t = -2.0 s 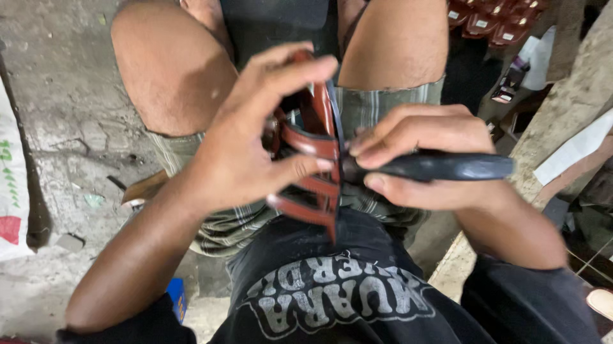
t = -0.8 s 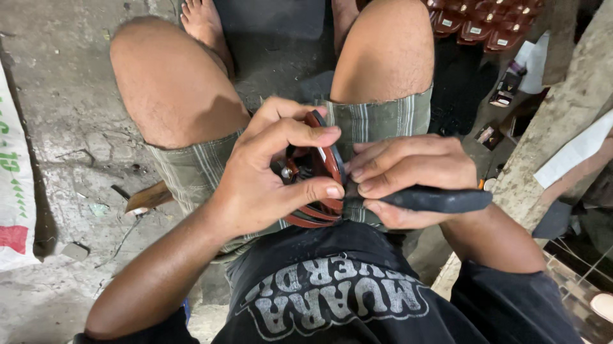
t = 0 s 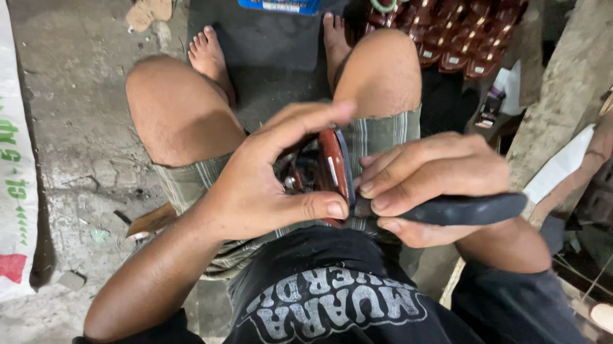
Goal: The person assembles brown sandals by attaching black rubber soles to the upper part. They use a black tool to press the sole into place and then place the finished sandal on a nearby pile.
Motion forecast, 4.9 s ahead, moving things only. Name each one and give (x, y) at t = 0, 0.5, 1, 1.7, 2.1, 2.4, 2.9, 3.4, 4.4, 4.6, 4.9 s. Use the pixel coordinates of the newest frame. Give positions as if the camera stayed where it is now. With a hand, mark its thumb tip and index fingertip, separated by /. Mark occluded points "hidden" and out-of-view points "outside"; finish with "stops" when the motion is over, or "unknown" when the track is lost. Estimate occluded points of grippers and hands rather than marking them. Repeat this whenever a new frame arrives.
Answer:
brown strappy sandal with black sole: (328, 177) (320, 209) (306, 211) (305, 211) (308, 205) (307, 204) (311, 189) (319, 192) (317, 168) (311, 168) (324, 172)
black hammer: (441, 209) (403, 222) (387, 242) (385, 246) (381, 239) (377, 234) (391, 232) (393, 235) (398, 230) stops
left hand: (341, 216)/(345, 119) (328, 236)/(342, 181) (323, 250)/(339, 217) (325, 280)/(340, 215) (317, 258)/(323, 183) (321, 263)/(331, 189) (350, 236)/(354, 206) (340, 213)/(311, 146) (328, 210)/(323, 147) (327, 216)/(321, 144) (334, 244)/(333, 153)
right hand: (384, 219)/(387, 204) (360, 237)/(360, 224) (353, 254)/(352, 243) (353, 270)/(350, 256) (352, 262)/(347, 247) (347, 258)/(343, 245) (348, 231)/(358, 204) (350, 226)/(365, 207) (478, 329)/(472, 319) (477, 308)/(473, 299) (371, 243)/(372, 226)

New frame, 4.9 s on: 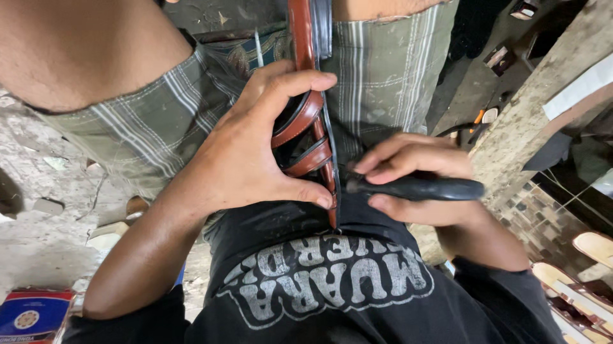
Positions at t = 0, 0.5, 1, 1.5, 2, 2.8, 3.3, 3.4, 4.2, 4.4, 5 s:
brown strappy sandal with black sole: (311, 115) (311, 119) (301, 117) (301, 129) (301, 132) (296, 146) (302, 145) (304, 150) (311, 161) stops
black hammer: (414, 187) (403, 200) (403, 194) (408, 198) (409, 190) (399, 176) (400, 163) (401, 154) (414, 136) (412, 137) (423, 171)
left hand: (325, 211)/(324, 84) (334, 202)/(326, 89) (328, 207)/(326, 129) (319, 218)/(311, 116) (320, 231)/(313, 114) (314, 192)/(312, 104) (316, 179)/(313, 42) (304, 165)/(294, 48) (307, 151)/(309, 62) (311, 153)/(313, 69) (316, 151)/(326, 55)
right hand: (374, 203)/(377, 184) (357, 204)/(364, 190) (359, 208)/(365, 194) (366, 218)/(366, 205) (372, 221)/(367, 206) (357, 203)/(357, 190) (355, 195)/(351, 183) (355, 183)/(354, 166) (365, 162)/(362, 145) (360, 163)/(360, 147) (355, 168)/(344, 143)

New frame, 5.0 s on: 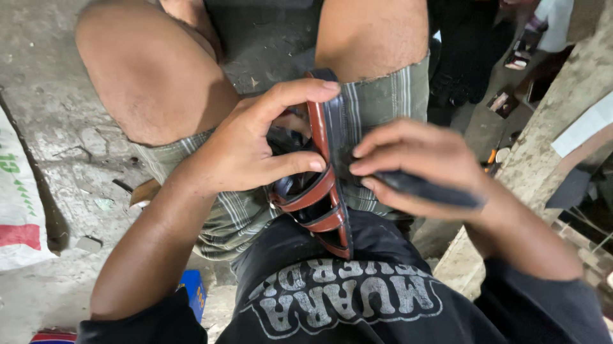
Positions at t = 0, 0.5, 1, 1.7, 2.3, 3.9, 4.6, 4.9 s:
brown strappy sandal with black sole: (321, 172) (380, 91) (410, 107) (400, 106) hidden outside outside outside
black hammer: (417, 186) (392, 186) (371, 186) stops
left hand: (322, 165)/(327, 94) (472, 140)/(556, 89) (321, 102)/(329, 70) (309, 58)/(334, 37) (584, 9)/outside outside outside outside
right hand: (355, 181)/(344, 159) (457, 146)/(457, 110) (417, 132)/(411, 121) (409, 118)/(384, 118) (439, 130)/outside outside (402, 140)/(398, 137) (439, 164)/(437, 154)

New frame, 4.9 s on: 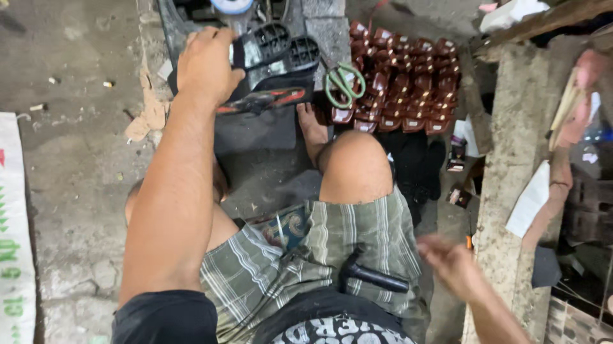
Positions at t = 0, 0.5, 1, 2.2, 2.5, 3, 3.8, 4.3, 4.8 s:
black rubber sole: (241, 50) (239, 49) (239, 51) (266, 4) (257, 2) (277, 25) (294, 24) (338, 199) (374, 201)
brown sandal upper with tan underside: hidden hidden hidden hidden hidden hidden hidden outside (431, 182)
left hand: (241, 79)/(234, 38) (240, 73)/(231, 31) (242, 72)/(228, 36) (178, 29)/(167, 22) (218, 36)/(199, 9) (248, 71)/(239, 44) (259, 70)/(248, 44) (313, 198)/(310, 195) (395, 214)/(446, 173)
right hand: (424, 254)/(421, 246) (292, 89)/(274, 66) (297, 100)/(270, 68) (304, 42)/outside (293, 31)/outside (306, 47)/outside (480, 111)/(499, 91) outside (492, 232)/(489, 214)

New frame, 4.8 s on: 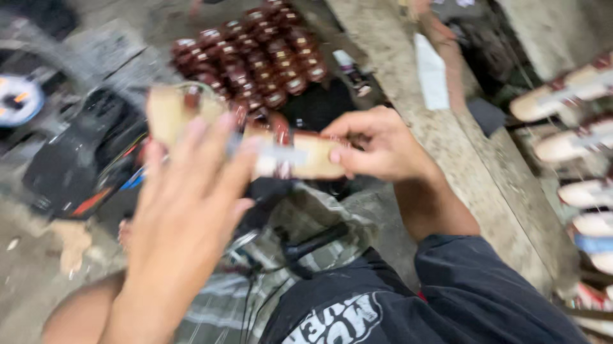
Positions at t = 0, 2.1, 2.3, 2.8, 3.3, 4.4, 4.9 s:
black rubber sole: (263, 199) (263, 199) (263, 199) (263, 199) (263, 188) (244, 283) (245, 286)
brown sandal upper with tan underside: (263, 153) hidden (107, 201) (195, 262) (216, 267) (208, 316) (215, 318)
left hand: (240, 208)/(233, 151) (30, 166)/outside (16, 213)/outside (137, 240)/(118, 223) (194, 246)/(172, 224) (163, 314)/(165, 259) (183, 314)/(164, 260)

